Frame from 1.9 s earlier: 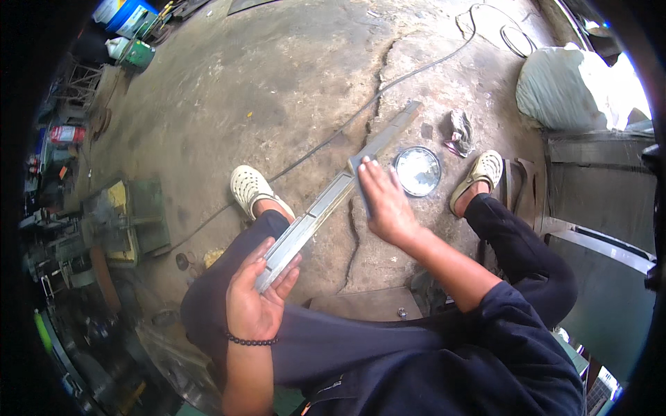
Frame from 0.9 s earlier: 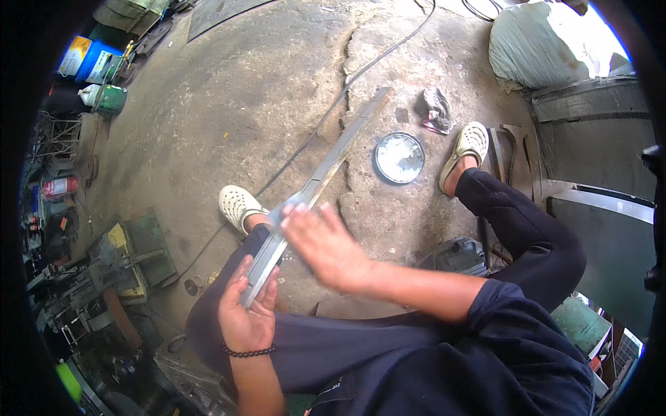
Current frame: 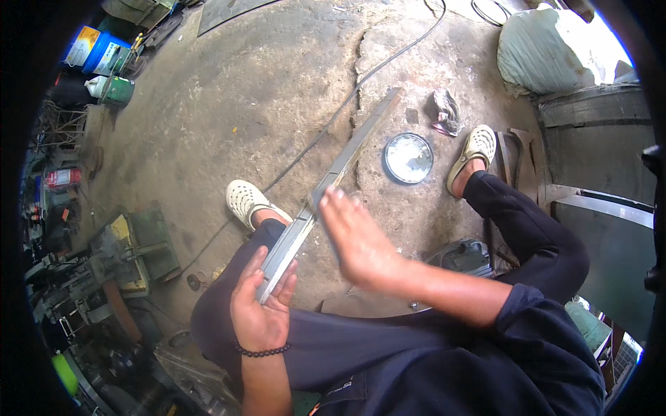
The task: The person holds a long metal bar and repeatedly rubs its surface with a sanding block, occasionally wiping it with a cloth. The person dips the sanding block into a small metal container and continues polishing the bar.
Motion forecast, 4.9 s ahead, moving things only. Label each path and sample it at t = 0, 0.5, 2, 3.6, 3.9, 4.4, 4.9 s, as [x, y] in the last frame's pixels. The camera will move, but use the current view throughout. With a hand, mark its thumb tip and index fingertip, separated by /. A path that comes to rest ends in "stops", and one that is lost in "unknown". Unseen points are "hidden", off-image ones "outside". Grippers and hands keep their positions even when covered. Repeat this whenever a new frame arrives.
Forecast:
long gray metal bar: [327, 185] [336, 194] [343, 189] [340, 191] [342, 185] stops
dark square sanding block: [321, 203] [346, 211] [345, 194] [339, 206] [358, 177] [359, 170] [364, 199]
left hand: [257, 274]/[266, 249] [273, 282]/[285, 258] [283, 284]/[292, 260] [279, 289]/[286, 264] [281, 285]/[288, 259] [284, 284]/[293, 260] [275, 284]/[283, 260]
right hand: [350, 241]/[332, 197] [352, 251]/[340, 211] [359, 238]/[345, 198] [349, 252]/[334, 215] [365, 216]/[357, 179] [369, 197]/[366, 160] [383, 221]/[374, 192]

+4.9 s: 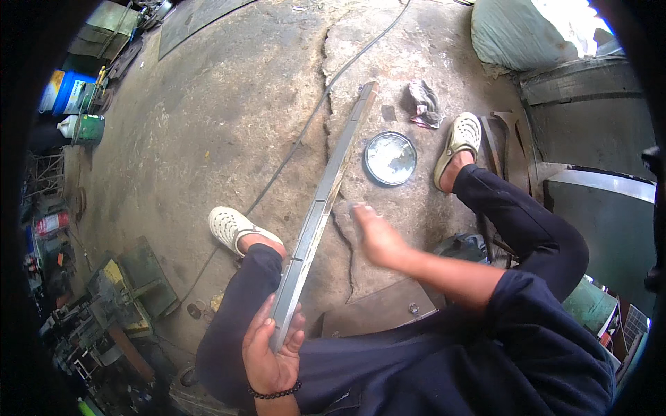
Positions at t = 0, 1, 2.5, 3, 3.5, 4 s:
long gray metal bar: [321, 207] [317, 202] [313, 194] [315, 192] [315, 188] [319, 186]
dark square sanding block: [347, 213] [339, 179] [333, 168] [340, 164] [347, 144] [361, 131]
left hand: [267, 323]/[272, 295] [260, 323]/[262, 298] [251, 323]/[251, 301] [247, 324]/[248, 303] [247, 325]/[247, 304] [249, 322]/[254, 303]
right hand: [369, 235]/[357, 204] [356, 203]/[340, 168] [352, 198]/[334, 165] [353, 185]/[342, 154] [356, 175]/[343, 143] [369, 157]/[360, 124]

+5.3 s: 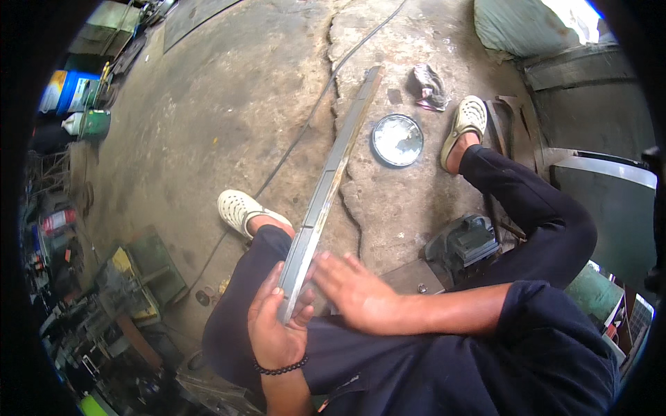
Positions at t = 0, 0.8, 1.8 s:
dark square sanding block: [313, 270] [306, 234] [308, 216]
right hand: [337, 296]/[315, 269] [345, 265]/[311, 237] [336, 257]/[304, 229]

